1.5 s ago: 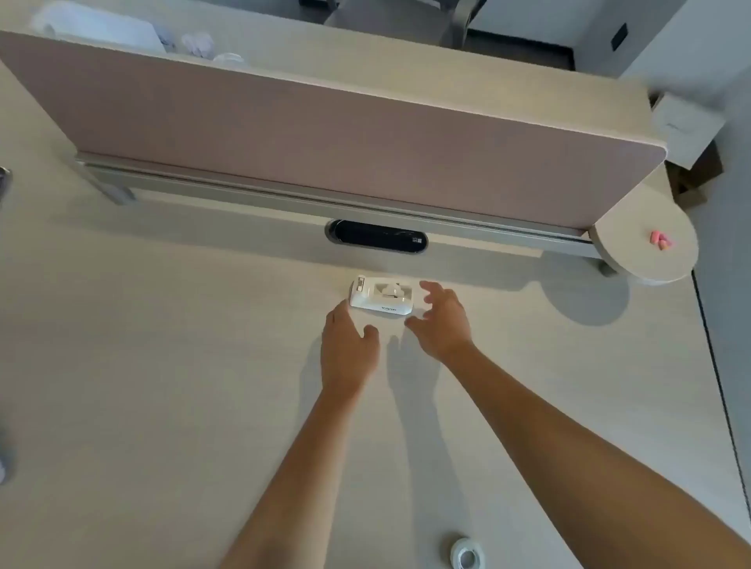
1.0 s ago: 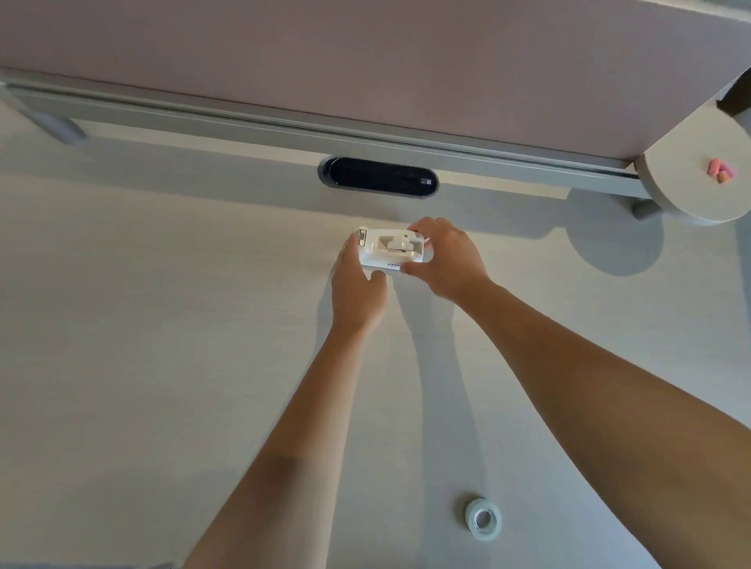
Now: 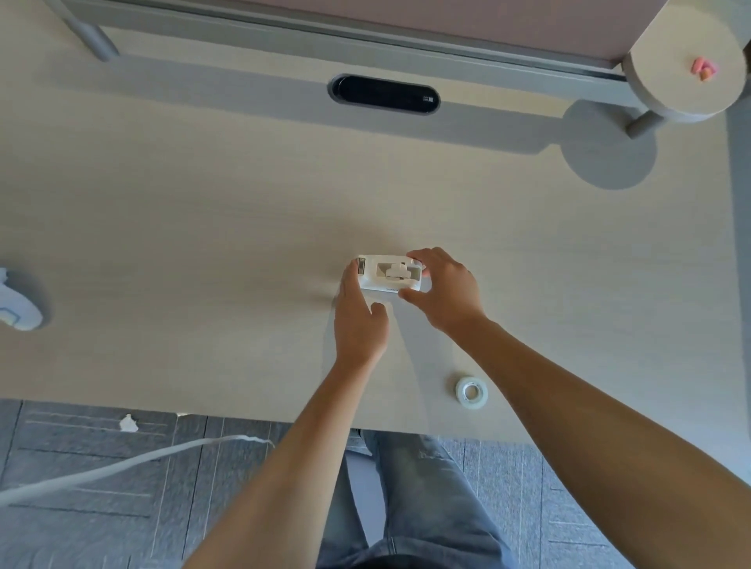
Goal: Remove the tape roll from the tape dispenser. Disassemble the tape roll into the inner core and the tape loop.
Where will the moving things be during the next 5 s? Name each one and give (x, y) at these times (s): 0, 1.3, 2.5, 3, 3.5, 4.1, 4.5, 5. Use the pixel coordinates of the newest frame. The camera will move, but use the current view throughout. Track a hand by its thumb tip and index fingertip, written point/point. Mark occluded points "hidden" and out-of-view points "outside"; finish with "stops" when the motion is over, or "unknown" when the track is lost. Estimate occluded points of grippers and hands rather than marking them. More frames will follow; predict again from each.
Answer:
white tape dispenser: (390, 273) (381, 361) (383, 366) (378, 360) stops
small white inner core: (399, 270) (396, 361) (397, 366) (445, 414) (472, 443) (472, 456) stops
thin white empty tape ring: hidden (395, 357) (397, 368) (444, 419) (471, 448) (472, 461) stops
left hand: (367, 312)/(351, 262) (366, 388)/(367, 357) (366, 391)/(371, 368) (426, 431)/(426, 417) (460, 439)/(464, 437) (461, 442)/(467, 445) (461, 445)/(465, 452) (462, 443)/(468, 460)
right hand: (402, 292)/(410, 259) (395, 379)/(397, 349) (403, 372)/(409, 368) (457, 422)/(450, 418) (484, 464)/(481, 441) (483, 488)/(478, 467) (483, 484)/(477, 464) (484, 477)/(479, 463)

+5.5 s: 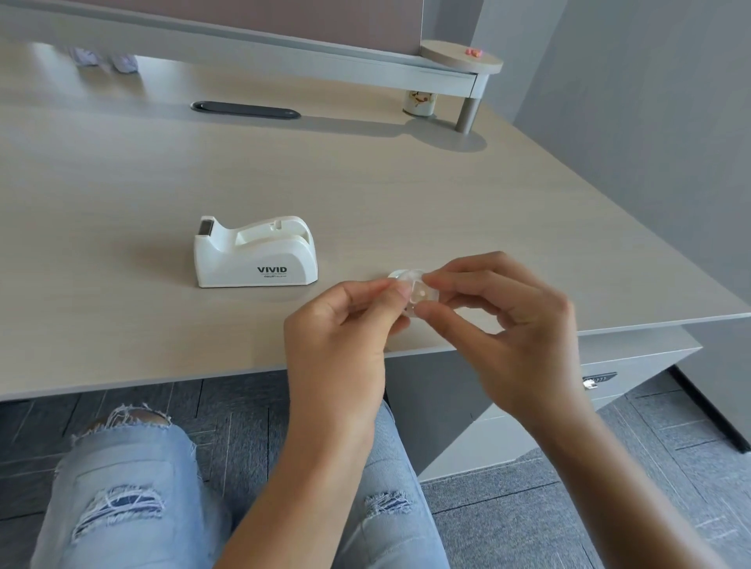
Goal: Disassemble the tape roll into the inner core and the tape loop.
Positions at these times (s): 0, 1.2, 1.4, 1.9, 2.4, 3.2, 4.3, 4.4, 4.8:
small white inner core: (420, 293) (433, 338) (426, 341) (423, 317) (431, 308) (496, 223) (477, 261) (476, 263) (483, 262)
thin white empty tape ring: (417, 292) (433, 337) (426, 336) (422, 318) (422, 306) (436, 225) (415, 244) stops
clear tape roll: (401, 277) (401, 277) (401, 277) (401, 277) (401, 277) (401, 277) (422, 338) (420, 338) (408, 272)
left hand: (407, 283)/(409, 288) (407, 330)/(419, 337) (407, 333)/(414, 328) (407, 317)/(410, 316) (420, 298)/(415, 300) (414, 217)/(424, 224) (412, 362)/(412, 347) (409, 349)/(409, 339) (390, 270)/(398, 269)
right hand: (424, 306)/(431, 282) (443, 353)/(453, 321) (452, 355)/(443, 330) (445, 316)/(426, 303) (435, 313)/(443, 290) (504, 225)/(507, 225) (477, 263)/(474, 258) (476, 267)/(473, 260) (480, 279)/(483, 248)

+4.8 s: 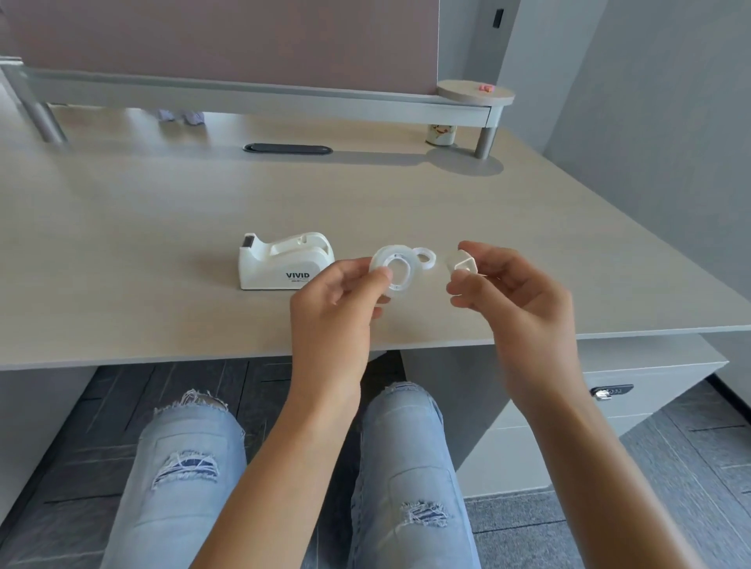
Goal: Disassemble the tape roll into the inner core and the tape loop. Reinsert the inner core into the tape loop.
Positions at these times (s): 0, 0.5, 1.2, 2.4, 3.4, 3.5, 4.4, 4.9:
small white inner core: (464, 264) (417, 270) (394, 272) (398, 275) (402, 279) (401, 279) (390, 282) (385, 283)
clear tape roll: (395, 270) (388, 274) (383, 270) (388, 272) (392, 277) (392, 277) (389, 283) (386, 283)
left hand: (383, 270)/(389, 268) (382, 277)/(386, 263) (388, 290)/(390, 264) (390, 290)/(400, 253) (393, 293)/(405, 257) (391, 295)/(404, 257) (395, 296)/(394, 276) (387, 298)/(382, 283)
right hand: (461, 278)/(464, 253) (423, 290)/(421, 255) (401, 285)/(399, 256) (413, 281)/(410, 263) (420, 283)/(417, 274) (420, 284)/(410, 273) (409, 282)/(411, 261) (398, 288)/(393, 277)

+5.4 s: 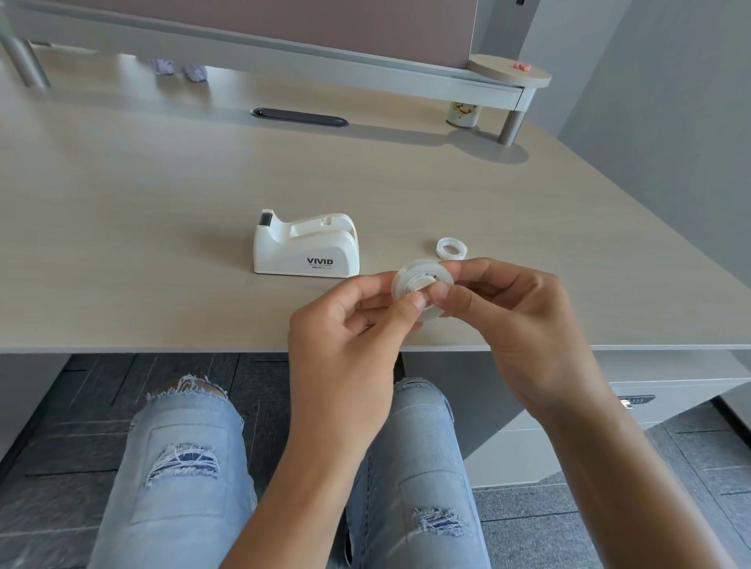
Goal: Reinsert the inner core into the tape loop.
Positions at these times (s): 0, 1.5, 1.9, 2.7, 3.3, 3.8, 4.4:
small white inner core: (422, 287) (431, 298) (427, 298) (395, 270) (372, 264) (357, 259) (349, 255)
clear tape roll: (422, 289) (430, 298) (426, 299) (397, 267) (371, 264) (356, 259) (348, 255)
left hand: (416, 299)/(418, 284) (423, 306)/(424, 290) (418, 304)/(419, 288) (370, 280)/(363, 258) (363, 279)/(360, 263) (350, 272)/(345, 256) (344, 262)/(340, 249)
right hand: (443, 291)/(433, 279) (447, 297)/(431, 291) (444, 296)/(426, 292) (413, 277)/(396, 271) (384, 276)/(376, 267) (370, 267)/(360, 258) (360, 261)/(352, 254)

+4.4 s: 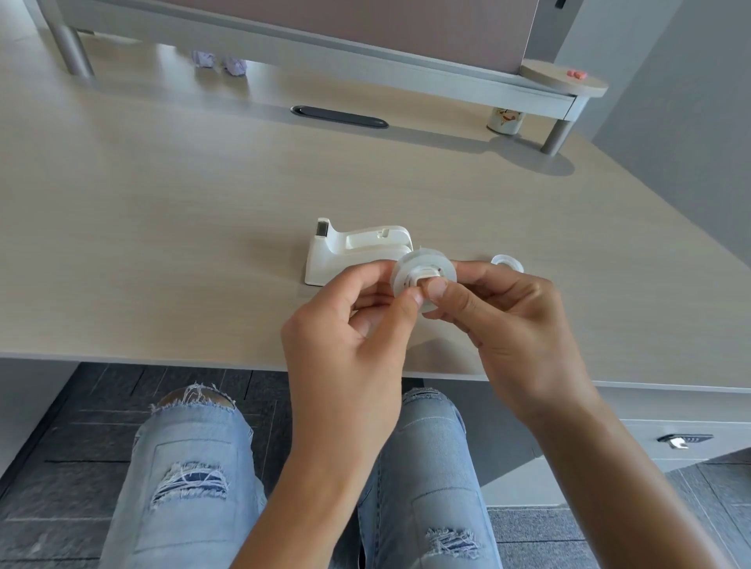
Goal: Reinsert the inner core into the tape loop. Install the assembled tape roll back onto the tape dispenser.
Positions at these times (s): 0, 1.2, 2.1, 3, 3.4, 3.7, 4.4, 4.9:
white tape dispenser: (354, 252) (354, 252) (370, 263) (367, 264) (366, 264) (366, 263) (407, 271) (407, 271)
small white inner core: (425, 278) (417, 288) (396, 238) (384, 243) (378, 244) (379, 244) hidden hidden
clear tape roll: (424, 278) (416, 287) (398, 231) (383, 236) (376, 238) (378, 237) hidden hidden
left hand: (419, 286)/(415, 271) (394, 283)/(401, 271) (394, 300)/(372, 263) (392, 300)/(370, 264) (392, 295)/(372, 259) (372, 271)/(362, 244) (378, 216)/(387, 230) (369, 195)/(369, 216)
right hand: (439, 287)/(423, 276) (430, 288)/(412, 282) (398, 238)/(398, 226) (397, 233)/(390, 230) (385, 235)/(383, 230) (390, 239)/(386, 229) (393, 236)/(401, 217) (395, 237)/(397, 214)

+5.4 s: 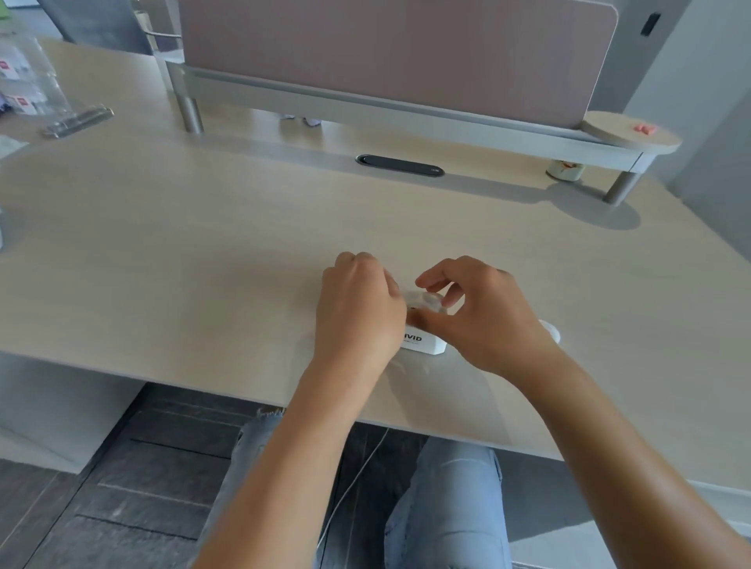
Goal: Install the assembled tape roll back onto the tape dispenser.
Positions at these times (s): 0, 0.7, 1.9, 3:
white tape dispenser: (417, 333) (394, 322) (380, 322) (399, 325)
left hand: (371, 266)/(378, 278) (329, 265)/(343, 275) (297, 290)/(311, 293) (363, 306)/(363, 282)
right hand: (406, 312)/(419, 286) (392, 303)/(408, 278) (365, 277)/(381, 275) (429, 276)/(418, 275)

